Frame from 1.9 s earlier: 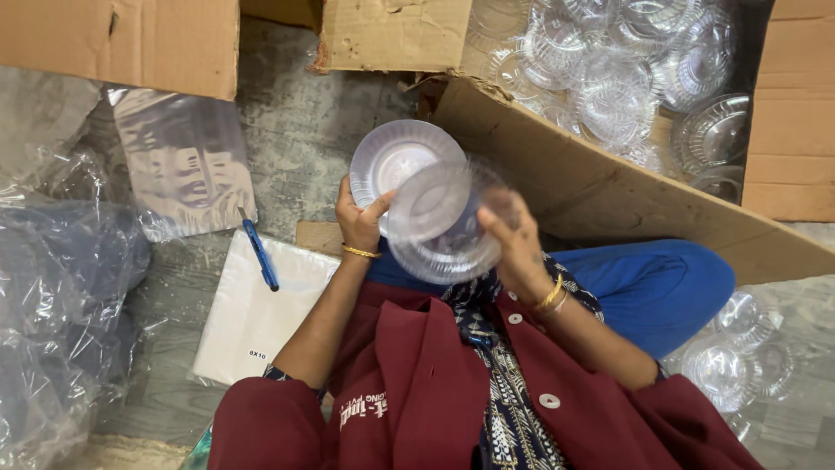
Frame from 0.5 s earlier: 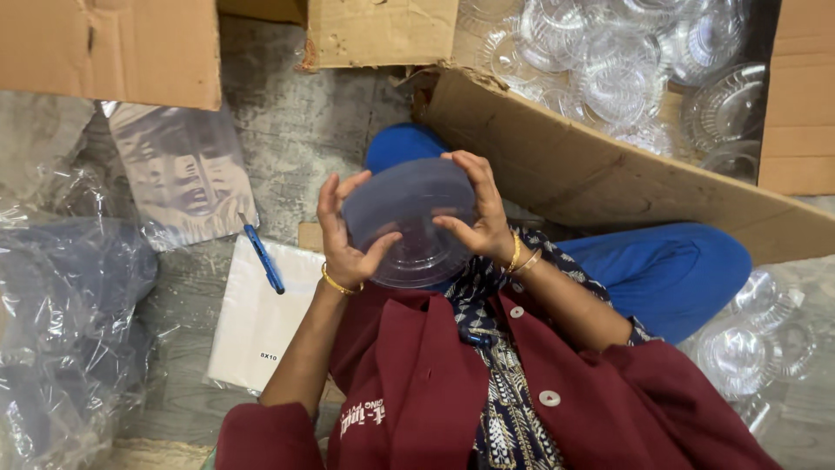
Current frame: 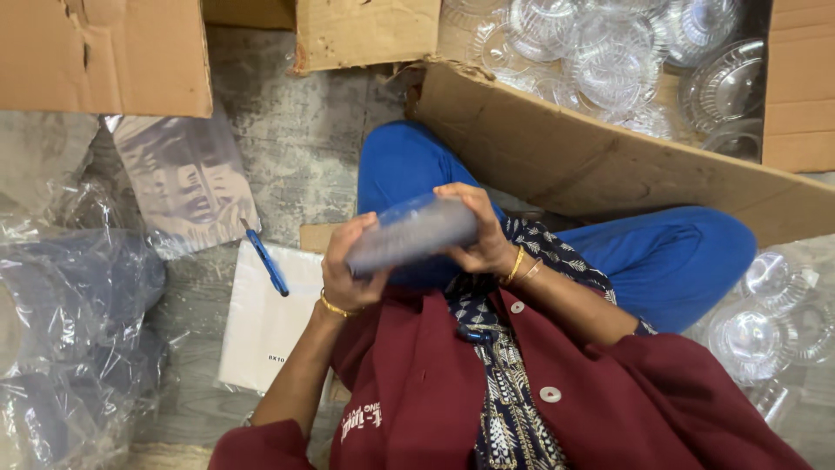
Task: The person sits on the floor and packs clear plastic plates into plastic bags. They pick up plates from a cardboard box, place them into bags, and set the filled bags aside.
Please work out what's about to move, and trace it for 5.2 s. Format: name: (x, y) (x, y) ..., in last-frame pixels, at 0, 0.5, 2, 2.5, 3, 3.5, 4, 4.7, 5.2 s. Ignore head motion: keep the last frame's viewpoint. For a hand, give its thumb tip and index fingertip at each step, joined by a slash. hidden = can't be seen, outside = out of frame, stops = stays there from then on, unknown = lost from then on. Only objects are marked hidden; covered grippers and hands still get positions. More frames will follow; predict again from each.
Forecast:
stack of clear plastic plates: (411, 235) (402, 205) (441, 209) (438, 212) (436, 211) (437, 211) (433, 210) stops
left hand: (399, 259)/(359, 231) (382, 226)/(349, 183) (456, 270)/(416, 206) (439, 267)/(426, 168) (420, 261)/(400, 164) (420, 263)/(398, 168) (386, 242)/(404, 191) (426, 268)/(399, 196) (425, 267)/(398, 195)
right hand: (430, 255)/(463, 198) (431, 211)/(430, 150) (434, 228)/(453, 157) (436, 231)/(461, 150) (432, 230)/(456, 156) (440, 228)/(459, 165) (443, 227)/(460, 169) (436, 232)/(465, 150) (444, 225)/(467, 159)

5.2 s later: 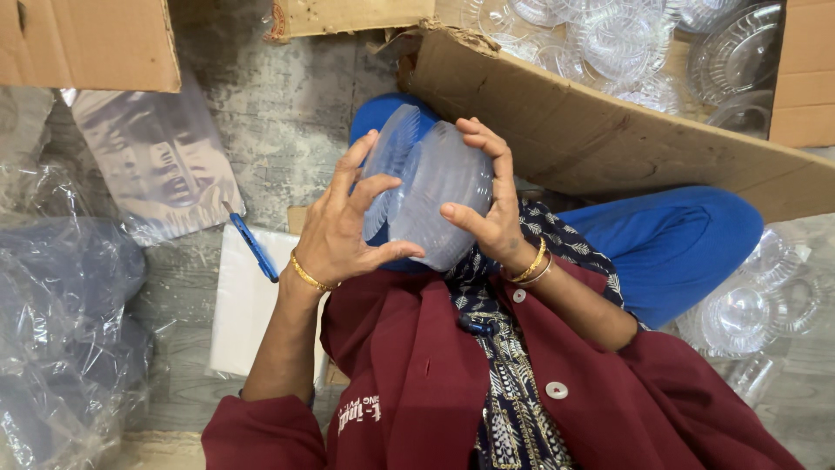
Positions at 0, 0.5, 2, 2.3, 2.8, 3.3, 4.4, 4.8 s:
left hand: (421, 253)/(393, 178) (394, 221)/(406, 182) (416, 244)/(402, 182) (410, 236)/(418, 188) (431, 261)/(412, 189) (427, 259)/(407, 182) (432, 263)/(421, 182) (430, 266)/(419, 182)
right hand: (442, 210)/(466, 139) (440, 210)/(465, 140) (432, 214)/(466, 135) (427, 214)/(461, 135) (427, 223)/(461, 135) stops

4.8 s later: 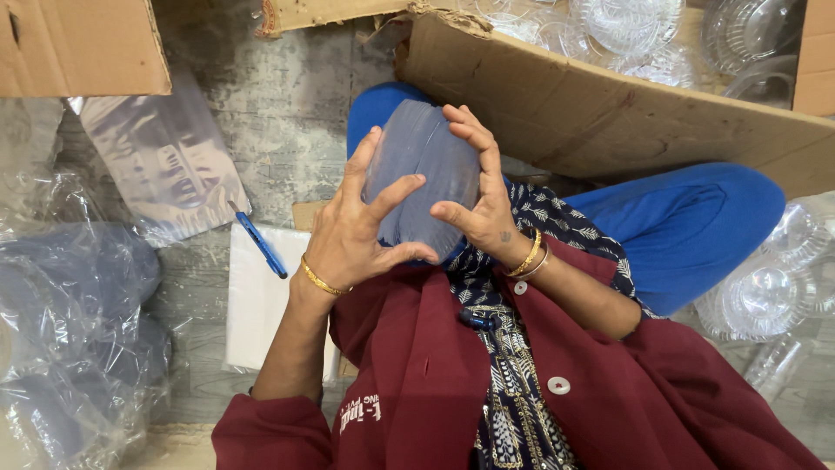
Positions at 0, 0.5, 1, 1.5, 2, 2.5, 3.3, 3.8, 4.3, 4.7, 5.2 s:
stack of clear plastic plates: (421, 179) (421, 180) (404, 167) (384, 174) (370, 192) (392, 178) (407, 182) (433, 198) (435, 238) stops
blue utility knife: (261, 243) (261, 243) (261, 243) (261, 243) (261, 243) (261, 243) (261, 243) (261, 243) (253, 243) (306, 181) (347, 234)
left hand: (435, 259)/(420, 176) (430, 250)/(420, 178) (398, 225)/(420, 187) (372, 193)/(333, 150) (342, 199)/(314, 157) (359, 175)/(339, 133) (383, 189)/(342, 142) (397, 233)/(365, 177) (252, 220)/(230, 218) (306, 187)/(309, 176) (380, 247)/(368, 218)
right hand: (430, 215)/(452, 125) (433, 214)/(456, 128) (440, 202)/(459, 132) (449, 221)/(482, 135) (626, 34)/outside (435, 183)/(454, 108) (439, 178)/(457, 133) (456, 191)/(465, 135) (443, 214)/(428, 170) (426, 209)/(397, 174) (426, 211)/(399, 176)

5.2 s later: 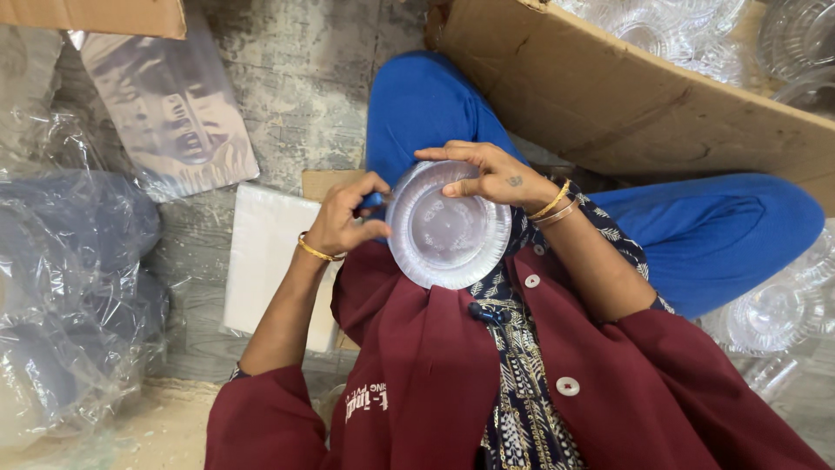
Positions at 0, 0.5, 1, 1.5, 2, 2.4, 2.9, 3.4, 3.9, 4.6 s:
stack of clear plastic plates: (449, 223) (450, 224) (452, 226) (450, 227) (451, 232) (451, 231) (451, 231) (451, 231) (453, 228) (426, 183)
blue utility knife: (360, 213) (359, 206) (355, 217) (370, 190) (363, 187) (361, 197) (362, 199) (362, 204) (284, 170) (264, 178)
left hand: (394, 230)/(382, 197) (409, 252)/(385, 201) (411, 252)/(374, 219) (408, 240)/(389, 182) (412, 239)/(387, 188) (410, 239)/(384, 197) (410, 237)/(381, 204) (407, 231)/(383, 206) (301, 156)/(297, 169) (402, 201)/(375, 161)
right hand: (444, 197)/(419, 157) (444, 200)/(418, 159) (447, 201)/(419, 159) (444, 206)/(417, 160) (443, 209)/(415, 164) (444, 209)/(416, 164) (444, 210)/(416, 165) (444, 209)/(416, 163) (451, 202)/(434, 152) (451, 189)/(475, 145)

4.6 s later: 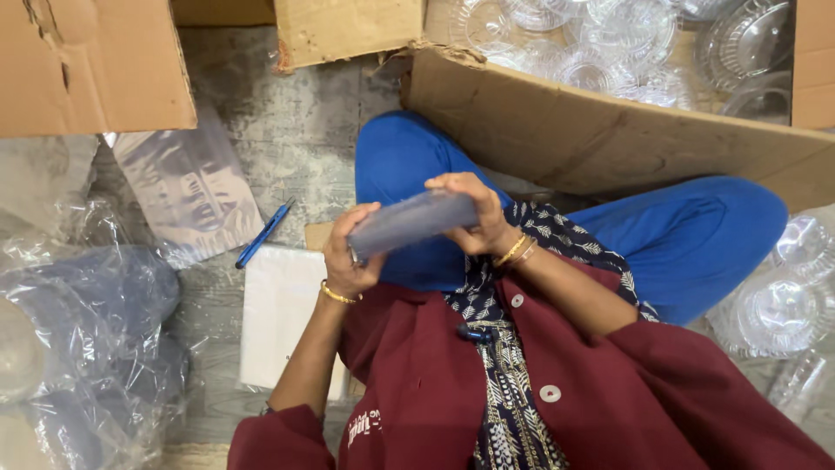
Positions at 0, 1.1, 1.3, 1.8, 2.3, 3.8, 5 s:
stack of clear plastic plates: (412, 222) (418, 214) (420, 214) (410, 208) (441, 217) (438, 220) (427, 220)
left hand: (394, 241)/(363, 208) (391, 239)/(363, 221) (400, 244)/(369, 220) (391, 233)/(356, 211) (432, 262)/(404, 222) (421, 276)/(397, 192) (429, 282)/(401, 211)
right hand: (436, 225)/(449, 183) (445, 219)/(456, 159) (438, 237)/(451, 169) (440, 210)/(452, 151) (442, 237)/(472, 155) (448, 242)/(460, 168) (433, 243)/(451, 166)

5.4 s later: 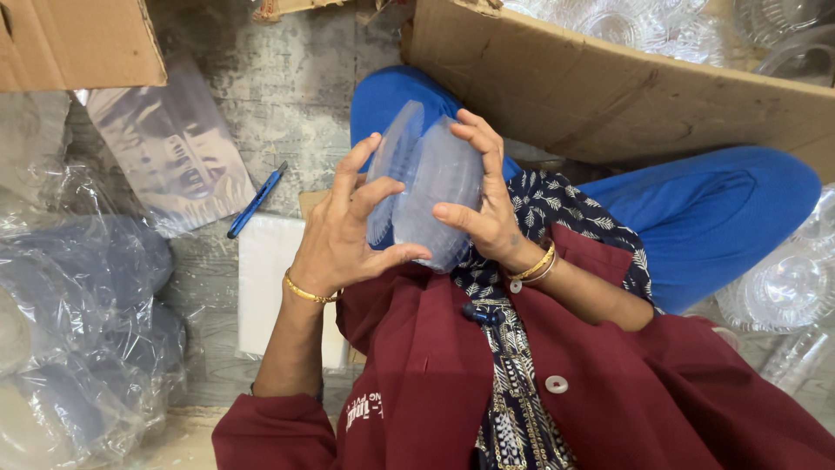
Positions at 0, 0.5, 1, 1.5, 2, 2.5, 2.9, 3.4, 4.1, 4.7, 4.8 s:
left hand: (428, 256)/(398, 181) (425, 257)/(393, 181) (415, 243)/(397, 181) (436, 264)/(408, 184) (427, 259)/(399, 181) (427, 255)/(399, 180) (422, 253)/(395, 180) (402, 237)/(414, 184) (429, 262)/(406, 184) stops

